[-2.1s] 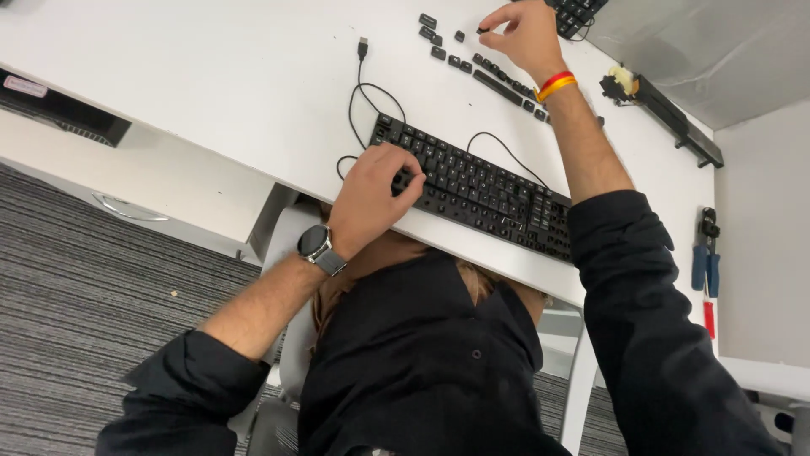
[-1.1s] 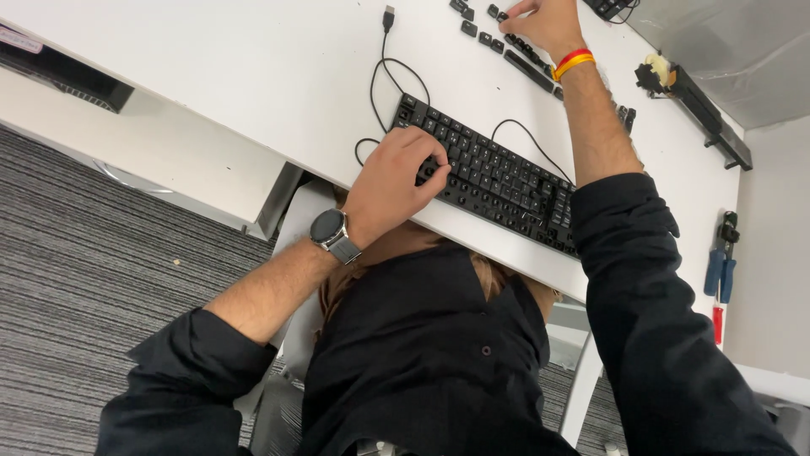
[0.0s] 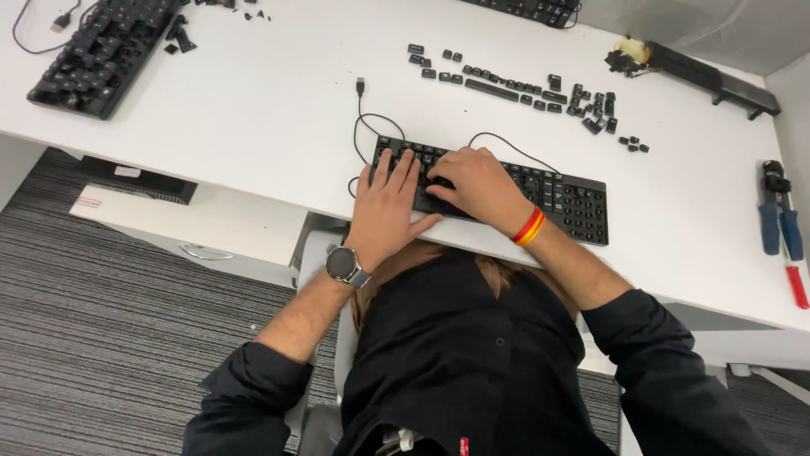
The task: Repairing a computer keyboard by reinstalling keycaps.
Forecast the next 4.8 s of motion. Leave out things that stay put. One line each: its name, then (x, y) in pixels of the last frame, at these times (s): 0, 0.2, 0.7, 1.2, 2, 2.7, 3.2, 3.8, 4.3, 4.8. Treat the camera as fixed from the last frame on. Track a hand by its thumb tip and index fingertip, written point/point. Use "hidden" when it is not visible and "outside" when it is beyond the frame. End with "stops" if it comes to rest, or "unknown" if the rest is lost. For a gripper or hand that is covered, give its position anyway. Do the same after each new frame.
small black keycap: hidden hidden hidden hidden hidden (446, 186) (441, 188) (438, 186) (435, 186) (459, 139)
left hand: (439, 219)/(414, 160) (441, 221)/(416, 163) (440, 221)/(418, 165) (440, 221)/(418, 166) (436, 200)/(438, 181) (429, 196)/(434, 192) (431, 194)/(426, 181) (429, 194)/(423, 181) (428, 194)/(422, 182) (433, 208)/(423, 180)
right hand: (432, 191)/(433, 178) (434, 191)/(435, 179) (437, 195)/(442, 196) (438, 191)/(436, 181) (445, 191)/(454, 179) (444, 197)/(445, 186) (440, 197)/(436, 185) (441, 197)/(436, 185) (438, 196)/(436, 185) (463, 148)/(464, 134)

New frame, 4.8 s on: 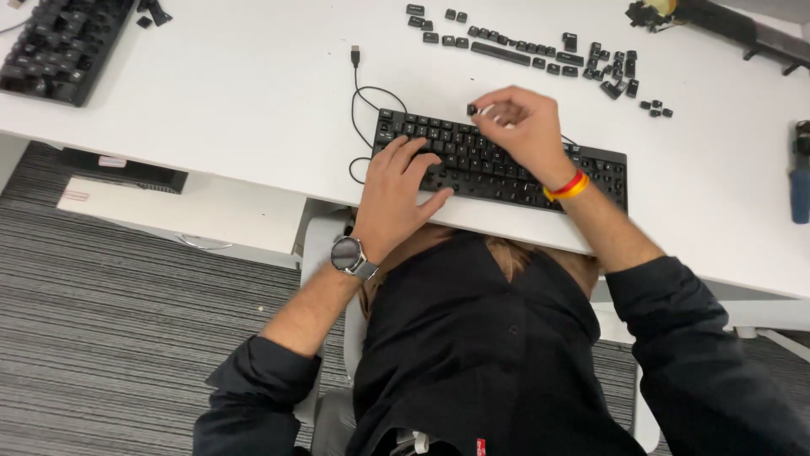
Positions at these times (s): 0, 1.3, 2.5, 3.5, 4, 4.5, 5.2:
small black keycap: (472, 110) hidden (500, 21) stops
left hand: (445, 190)/(432, 159) (441, 215)/(431, 169) (444, 198)/(439, 157) stops
right hand: (475, 118)/(476, 103) (486, 33)/(497, 29) (451, 173)/(451, 157) (447, 176)/(451, 162) (456, 179)/(449, 163) (454, 181)/(449, 164) (457, 161)/(454, 149)

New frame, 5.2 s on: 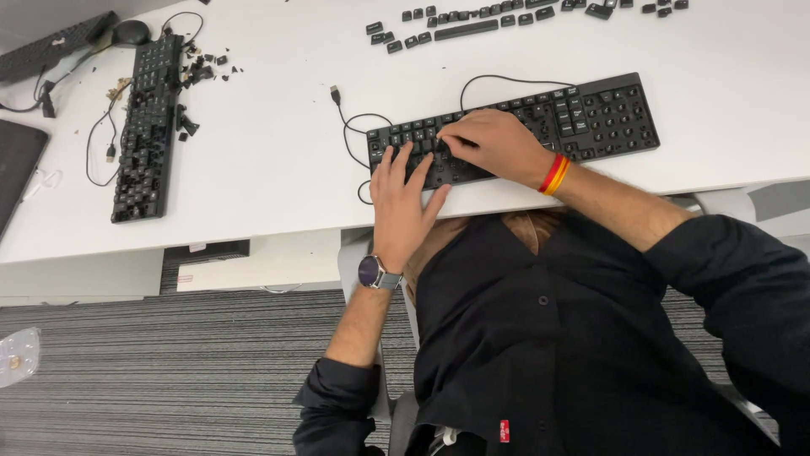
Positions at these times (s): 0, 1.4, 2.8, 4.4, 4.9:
small black keycap: (439, 141) (440, 172) (442, 175) hidden hidden
left hand: (445, 186)/(429, 155) (436, 179)/(427, 159) (439, 181)/(428, 163) (446, 194)/(441, 178) (446, 190)/(441, 176)
right hand: (449, 148)/(444, 138) (452, 181)/(444, 172) (452, 185)/(448, 174) unknown

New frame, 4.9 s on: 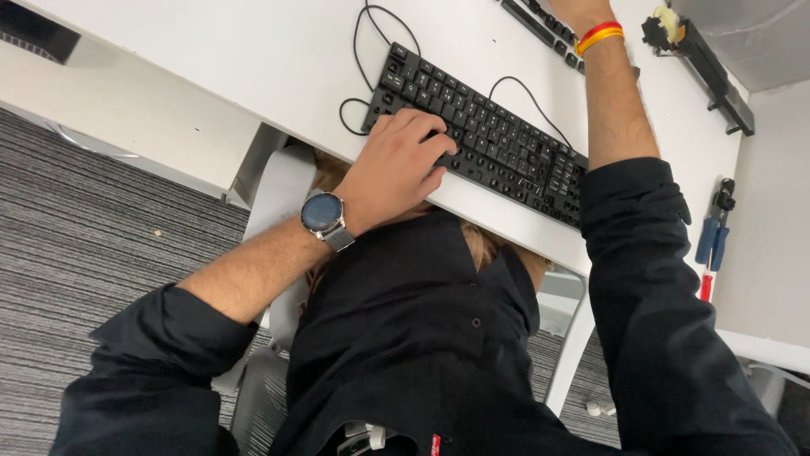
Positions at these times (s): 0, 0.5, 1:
left hand: (441, 171)/(448, 153) (439, 176)/(447, 157) (456, 179)/(467, 154)

